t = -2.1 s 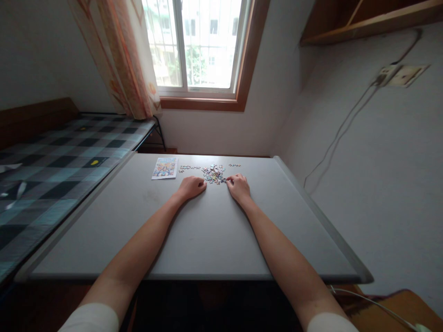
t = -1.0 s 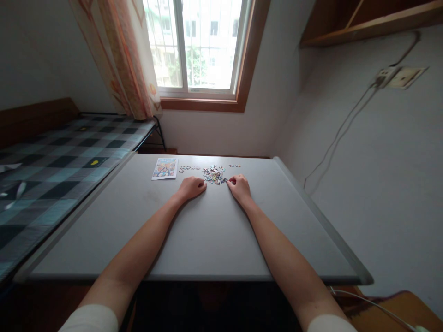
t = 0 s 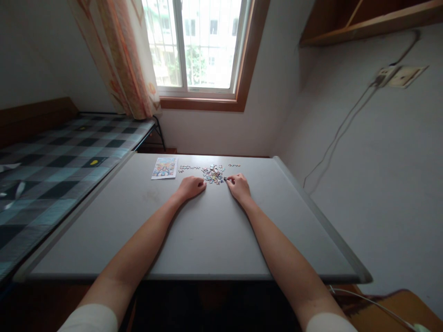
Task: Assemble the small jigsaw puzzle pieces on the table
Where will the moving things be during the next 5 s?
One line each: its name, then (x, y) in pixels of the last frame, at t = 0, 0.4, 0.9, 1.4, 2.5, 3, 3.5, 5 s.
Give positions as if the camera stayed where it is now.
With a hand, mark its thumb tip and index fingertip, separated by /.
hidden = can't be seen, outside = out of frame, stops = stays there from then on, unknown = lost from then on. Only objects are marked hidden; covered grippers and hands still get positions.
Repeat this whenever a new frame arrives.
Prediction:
left hand: (205, 184)/(199, 190) (205, 184)/(200, 190) (211, 182)/(210, 177) (211, 183)/(213, 178) (211, 182)/(213, 178) (211, 182)/(212, 179) (213, 183)/(214, 178) (209, 180)/(210, 180)
right hand: (228, 180)/(227, 180) (230, 180)/(228, 181) (220, 181)/(219, 182) (216, 181)/(217, 184) (215, 182)/(213, 180) (215, 182)/(213, 183) (215, 182)/(211, 179) (217, 181)/(218, 181)

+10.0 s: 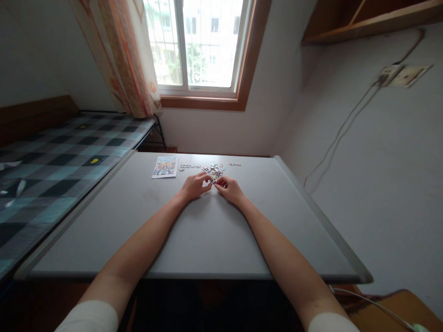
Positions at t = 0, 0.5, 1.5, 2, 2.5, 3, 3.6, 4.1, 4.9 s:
right hand: (215, 185)/(216, 186) (216, 185)/(217, 186) (218, 182)/(218, 184) (216, 186)/(214, 179) (217, 186)/(215, 185) (221, 183)/(223, 179) (219, 184)/(218, 181) stops

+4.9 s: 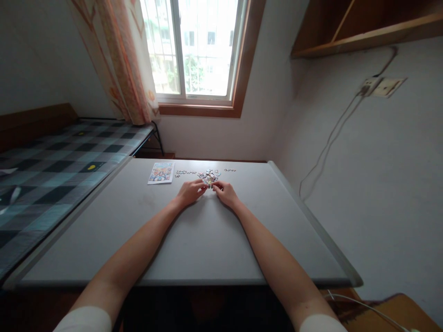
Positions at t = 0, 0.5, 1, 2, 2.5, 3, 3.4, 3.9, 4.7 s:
multicolored jigsaw piece: (210, 185) (210, 186) (210, 186) (235, 183) (233, 182) (235, 178) (237, 175) (238, 171) (239, 170)
right hand: (213, 187)/(210, 186) (214, 186)/(211, 186) (214, 186)/(211, 186) (240, 181)/(237, 177) (225, 186)/(231, 180) (227, 184)/(231, 178) (233, 178)/(237, 173) (236, 175)/(239, 171) (237, 176)/(239, 171)

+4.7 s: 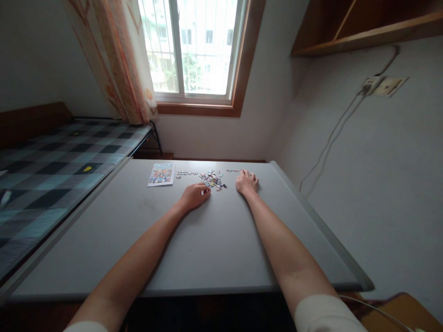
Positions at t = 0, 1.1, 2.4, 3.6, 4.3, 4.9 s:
right hand: (240, 176)/(241, 171) (240, 176)/(241, 171) (239, 176)/(239, 171) (230, 183)/(231, 181) (227, 188)/(229, 187) (224, 188)/(224, 188)

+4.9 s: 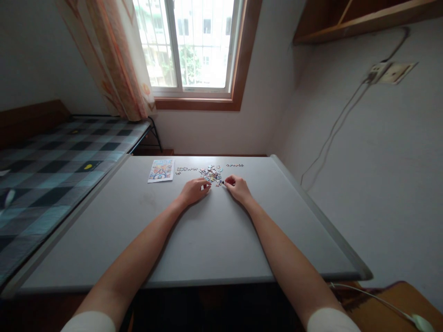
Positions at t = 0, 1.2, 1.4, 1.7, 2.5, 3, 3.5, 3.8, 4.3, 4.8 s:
dark blue jigsaw piece: (223, 183) (214, 181) (211, 181) (213, 182) (213, 183) (214, 184) (213, 184) (212, 183) (211, 185) (197, 174)
left hand: (210, 187)/(211, 187) (209, 183)/(210, 184) (208, 181)/(208, 182) (208, 184)/(209, 186) (208, 184)/(209, 185) (211, 187)/(210, 186) (212, 188)/(213, 182) (211, 187)/(213, 181) (212, 188)/(212, 182) (200, 177)/(197, 173)
right hand: (224, 183)/(224, 182) (218, 181)/(215, 180) (218, 183)/(215, 183) (217, 184)/(216, 185) (217, 185)/(215, 186) (219, 184)/(214, 183) (217, 185)/(211, 182) (216, 185)/(212, 185) (214, 186)/(213, 188) (215, 186)/(212, 184)

